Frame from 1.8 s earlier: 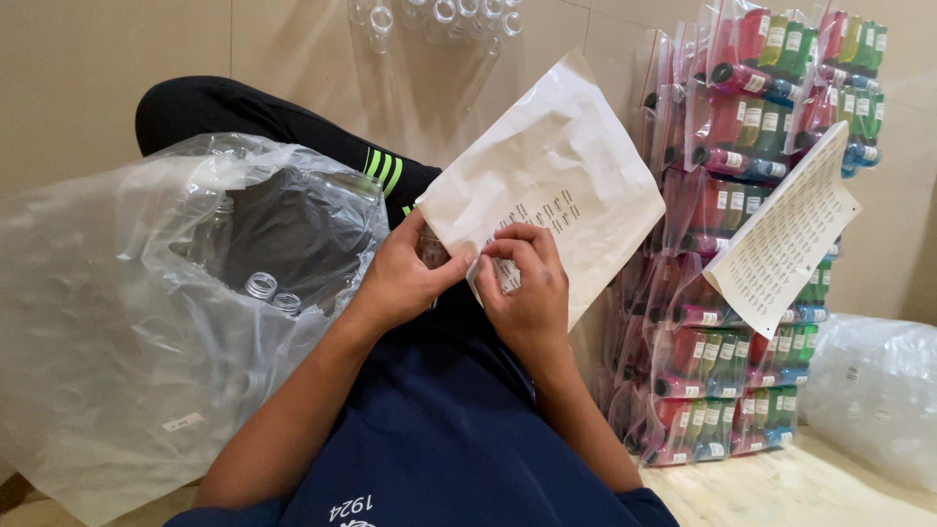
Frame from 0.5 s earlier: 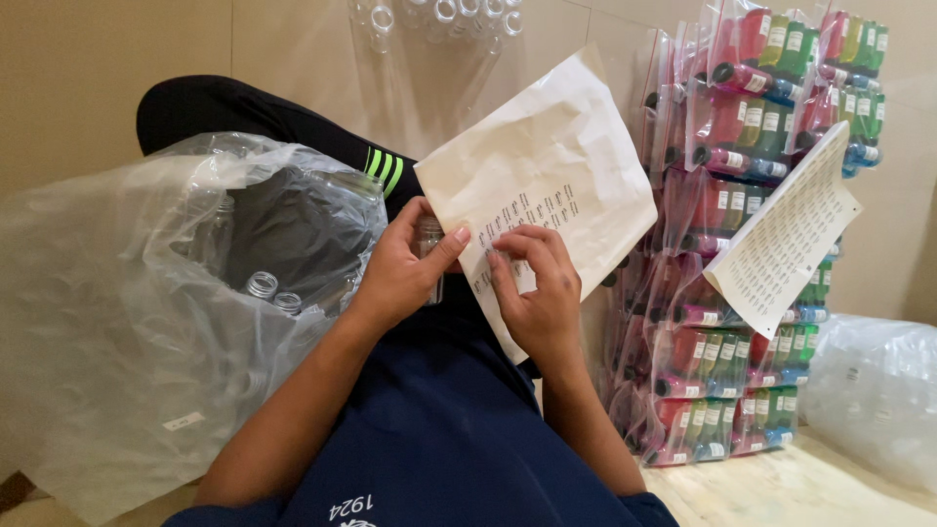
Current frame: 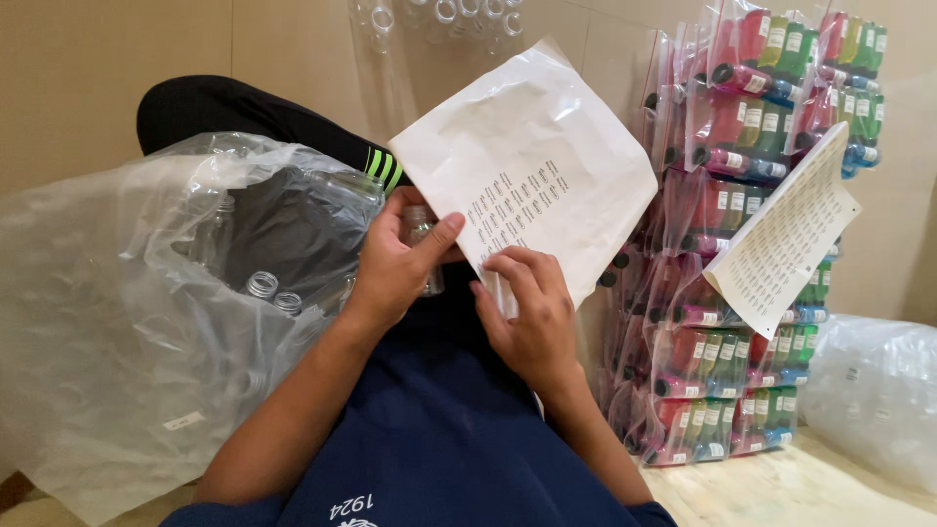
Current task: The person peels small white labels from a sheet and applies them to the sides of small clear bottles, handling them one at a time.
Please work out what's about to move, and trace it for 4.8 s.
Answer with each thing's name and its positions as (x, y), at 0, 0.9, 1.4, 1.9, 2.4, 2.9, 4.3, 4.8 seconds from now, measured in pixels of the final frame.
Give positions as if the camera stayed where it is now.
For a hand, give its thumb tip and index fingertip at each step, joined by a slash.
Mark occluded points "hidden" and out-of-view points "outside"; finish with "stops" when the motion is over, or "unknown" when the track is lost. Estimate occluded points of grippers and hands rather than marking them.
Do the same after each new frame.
white label sheet: (524, 176) (540, 165) (554, 163) (555, 180) (558, 187) (551, 189) (538, 197) (536, 199)
small clear bottle: (422, 246) (436, 241) (446, 245) (448, 247) (448, 246) (438, 240) (433, 249) (427, 252)
left hand: (459, 213)/(439, 202) (478, 237)/(455, 216) (489, 254)/(469, 227) (487, 256)/(475, 230) (489, 255)/(478, 229) (481, 244)/(470, 221) (471, 260)/(458, 237) (461, 253)/(442, 247)
right hand: (475, 281)/(488, 263) (489, 270)/(489, 273) (489, 266)/(487, 266) (494, 268)/(491, 266) (493, 267)/(490, 270) (487, 267)/(486, 261) (526, 268)/(534, 274) (527, 261)/(531, 258)

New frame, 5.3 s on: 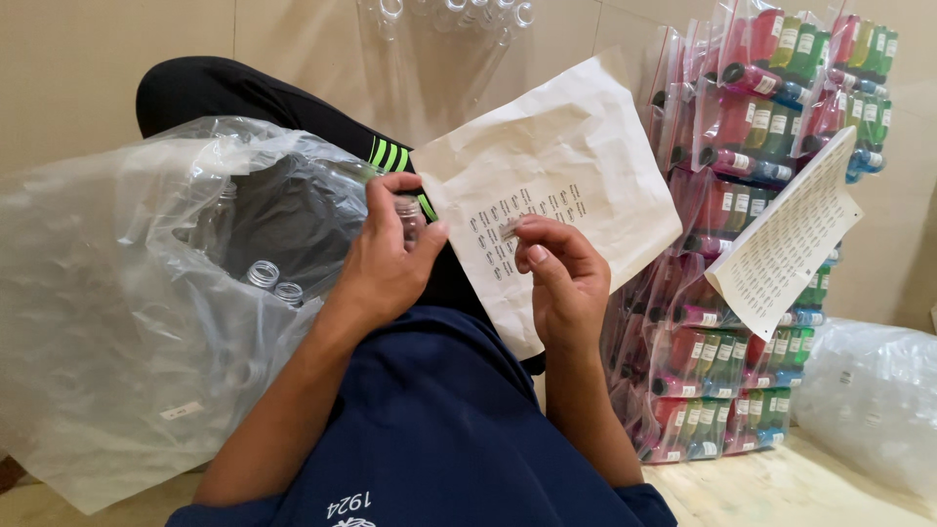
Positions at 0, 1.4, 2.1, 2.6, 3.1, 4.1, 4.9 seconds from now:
small clear bottle: (410, 221) (472, 204) (477, 209) (477, 210) (477, 211) (480, 219) (438, 43)
small white label: (509, 228) (501, 227) (489, 234) (487, 235) (484, 233) hidden hidden
left hand: (441, 226)/(415, 179) (461, 221)/(470, 186) (457, 220)/(473, 190) (455, 221)/(472, 192) (456, 224)/(470, 192) (482, 248)/(485, 192) (456, 54)/(436, 22)
right hand: (534, 248)/(527, 233) (519, 231)/(522, 220) (502, 240)/(520, 215) (501, 239)/(522, 221) (492, 238)/(516, 224) (487, 240)/(502, 201) (496, 240)/(548, 178)

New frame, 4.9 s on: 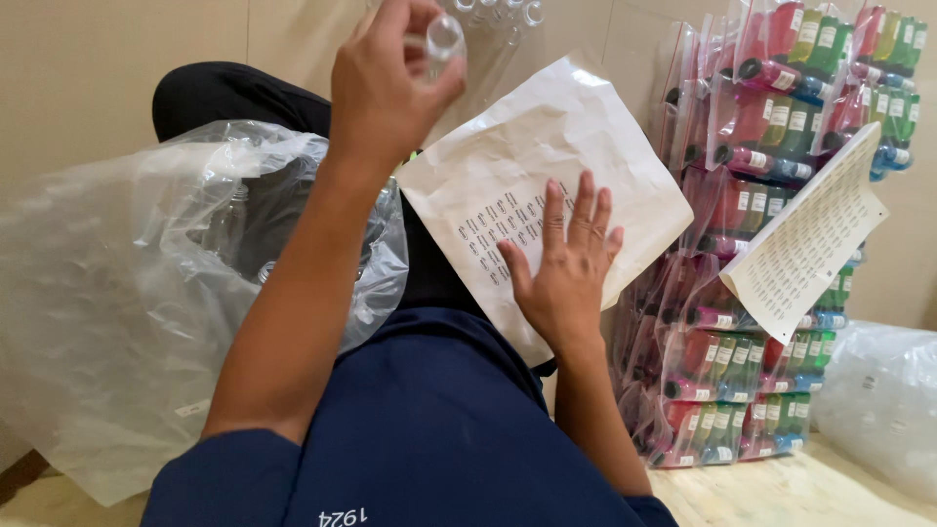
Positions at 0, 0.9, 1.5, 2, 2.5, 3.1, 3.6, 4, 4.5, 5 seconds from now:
white label sheet: (545, 198) (549, 194) (549, 194) (562, 200) (577, 141) (567, 138) (567, 145) (561, 200) (590, 156) (576, 217)
small clear bottle: (439, 47) (462, 60) (471, 64) stops
left hand: (460, 56)/(439, 25) (454, 71)/(449, 47) (457, 69)/(436, 51) (484, 179)/(466, 160) (465, 91)/(452, 94) (450, 221)/(393, 131) (445, 281)/(438, 237) (443, 267)/(455, 231) (465, 290)/(472, 222) (441, 248)/(472, 257)
right hand: (502, 241)/(554, 180) (491, 311)/(573, 209) (510, 292)/(585, 205) (590, 249)/(665, 204) (693, 262)/(718, 226) (698, 272)/(712, 255) (686, 306)/(700, 286) (719, 288)/(735, 267) (696, 315)/(743, 265) (725, 306)/(747, 282)

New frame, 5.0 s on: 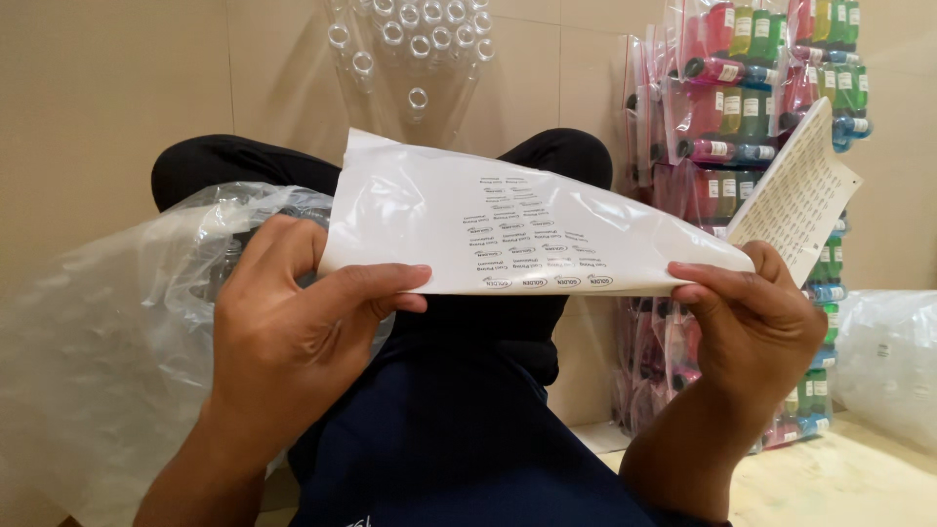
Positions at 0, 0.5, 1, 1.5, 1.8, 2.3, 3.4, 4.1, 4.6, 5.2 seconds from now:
white label sheet: (512, 222) (511, 253) (531, 268) (547, 283) (523, 289) (540, 310) (509, 358) (477, 366) (524, 257) (572, 173)
left hand: (394, 266)/(417, 268) (419, 267)/(407, 272) (502, 293)/(476, 294) (482, 302)/(457, 314) (502, 320)/(495, 339) (521, 330)/(496, 344) (457, 402)/(387, 388) (386, 452)/(274, 415) (342, 246)/(348, 285) (498, 232)/(484, 244)
right hand: (677, 286)/(695, 261) (691, 282)/(709, 266) (693, 284)/(706, 283) (666, 297)/(667, 275) (546, 349)/(549, 312) (556, 340)/(558, 336) (629, 400)/(683, 396) (613, 455)/(701, 457) (777, 406)/(799, 384) (565, 295)/(572, 298)

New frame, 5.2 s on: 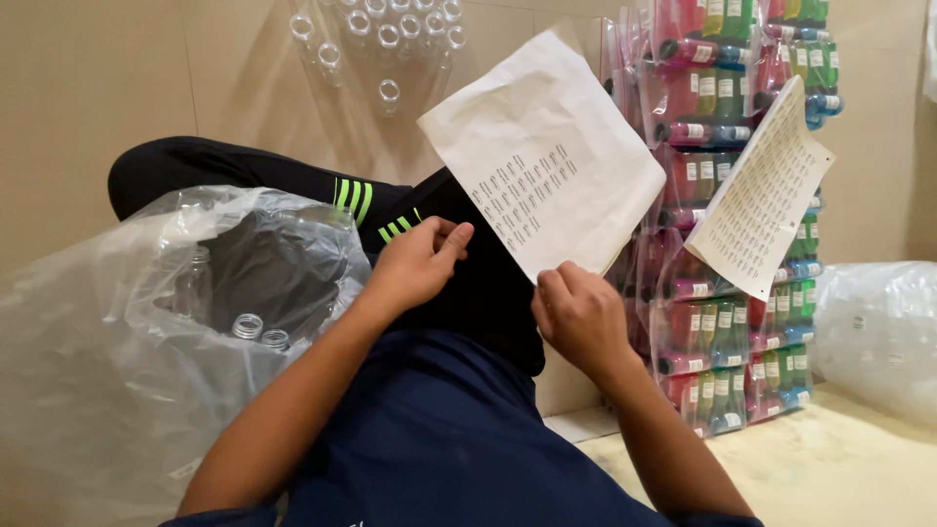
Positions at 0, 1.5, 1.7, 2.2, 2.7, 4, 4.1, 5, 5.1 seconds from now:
white label sheet: (542, 161) (526, 189) (524, 191) (520, 198) (508, 208) stops
small clear bottle: hidden hidden hidden hidden hidden (247, 281) (293, 276) (404, 284) (406, 285)
small white label: hidden hidden hidden hidden (500, 243) (461, 278) (454, 275) (433, 292) (435, 289)
left hand: (470, 225)/(458, 238) (452, 232)/(454, 261) (451, 233)/(451, 263) (444, 232)/(441, 264) (285, 279)/(287, 276) (268, 294)/(262, 248) (311, 287)/(289, 221) (406, 298)/(397, 240) (410, 297)/(400, 239)
right hand: (542, 284)/(548, 287) (474, 264)/(477, 263) (467, 271)/(473, 265) (473, 270)/(477, 268) (504, 260)/(508, 243) (473, 274)/(480, 256) (474, 271)/(474, 254) (446, 285)/(445, 279) (449, 281)/(446, 277)

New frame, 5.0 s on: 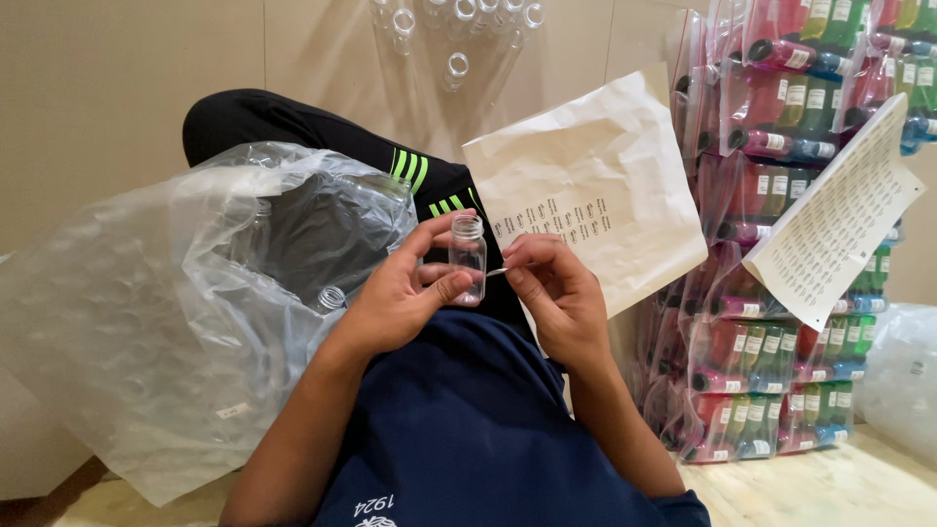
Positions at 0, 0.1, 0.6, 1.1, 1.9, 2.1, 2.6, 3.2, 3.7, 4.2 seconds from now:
small white label: (496, 272) (499, 270) (490, 285) (487, 285) (488, 289) (486, 288) (484, 280) (485, 283) (488, 281) (479, 282)
left hand: (468, 274)/(465, 214) (473, 274)/(468, 214) (474, 280)/(470, 223) (476, 284)/(476, 226) (474, 287)/(479, 233) (475, 286)/(481, 234) (475, 276)/(480, 227) (479, 280)/(487, 232) (484, 291)/(491, 229) (479, 252)/(476, 210)
right hand: (511, 267)/(510, 261) (515, 264)/(512, 260) (504, 279)/(501, 270) (501, 286)/(517, 251) (499, 288)/(518, 254) (497, 289)/(518, 258) (506, 272)/(522, 255) (494, 278)/(505, 254) (498, 277)/(503, 246) (487, 283)/(502, 250)

